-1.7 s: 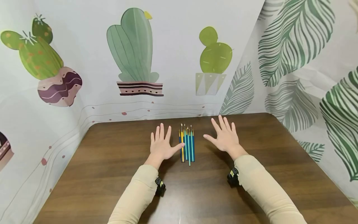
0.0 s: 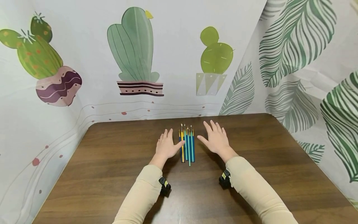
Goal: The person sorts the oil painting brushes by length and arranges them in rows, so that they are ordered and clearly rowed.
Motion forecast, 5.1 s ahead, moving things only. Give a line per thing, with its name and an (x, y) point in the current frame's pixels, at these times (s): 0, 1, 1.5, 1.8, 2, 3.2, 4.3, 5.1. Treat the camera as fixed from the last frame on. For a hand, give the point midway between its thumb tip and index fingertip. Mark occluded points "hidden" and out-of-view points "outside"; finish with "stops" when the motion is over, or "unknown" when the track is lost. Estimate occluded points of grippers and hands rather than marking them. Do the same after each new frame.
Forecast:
dark blue paintbrush: (194, 147) (194, 147) (194, 147) (194, 147) (193, 147) (197, 148) (200, 141) (208, 139)
left hand: (178, 135) (180, 137) (182, 141) stops
right hand: (202, 129) (200, 133) (198, 133) (197, 134) (195, 135) (194, 137) (199, 133) (207, 131)

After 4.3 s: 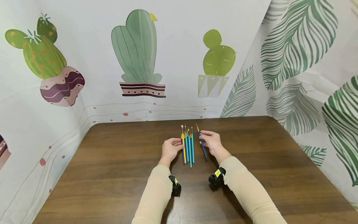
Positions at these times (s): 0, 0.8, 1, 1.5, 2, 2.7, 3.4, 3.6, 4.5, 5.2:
dark blue paintbrush: (202, 142) (209, 141) (210, 140) (215, 137) (218, 135) (219, 133) stops
right hand: (201, 134) (208, 133) (210, 132) (215, 130) (218, 129) (220, 126) (222, 125) (222, 126) (222, 126) (216, 127)

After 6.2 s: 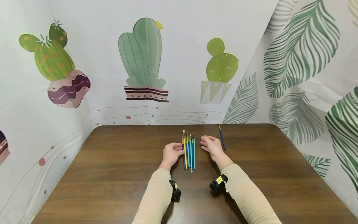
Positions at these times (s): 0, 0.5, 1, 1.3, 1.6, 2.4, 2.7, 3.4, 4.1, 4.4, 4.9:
long mint green paintbrush: (195, 151) (195, 151) (195, 152) (195, 152) (194, 152) (196, 152) (198, 152) (205, 154) (214, 158) (216, 161) (226, 167)
right hand: (205, 137) (199, 140) (198, 140) (195, 141) (193, 142) (196, 141) (197, 141) (205, 143) (213, 146) (216, 148) (225, 154)

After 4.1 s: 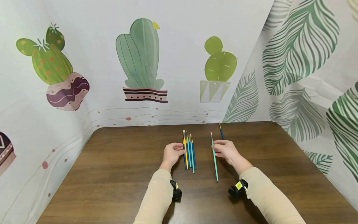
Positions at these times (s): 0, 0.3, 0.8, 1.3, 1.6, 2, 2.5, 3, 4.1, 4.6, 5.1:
long mint green paintbrush: (214, 157) (217, 160) (227, 166) (233, 174) (233, 176) (234, 177) (234, 177) (234, 178) (229, 160) stops
right hand: (214, 145) (216, 147) (225, 153) (231, 160) (232, 162) (231, 164) (232, 164) (229, 155) (210, 139) (203, 139) (197, 142)

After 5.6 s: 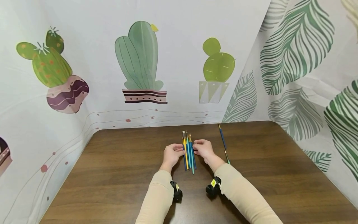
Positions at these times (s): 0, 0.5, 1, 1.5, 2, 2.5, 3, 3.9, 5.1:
blue paintbrush with gold tip: (193, 153) (194, 153) (195, 151) (198, 149) (204, 146) (210, 144) (216, 139) (224, 136) (224, 136)
right hand: (194, 144) (192, 148) (194, 146) (197, 144) (204, 142) (210, 139) (216, 134) (225, 132) (225, 134)

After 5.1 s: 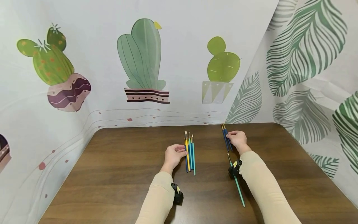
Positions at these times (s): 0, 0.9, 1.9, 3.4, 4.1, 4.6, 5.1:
right hand: (229, 135) (229, 135) (228, 135) (215, 136) (200, 143) (197, 143) (198, 143)

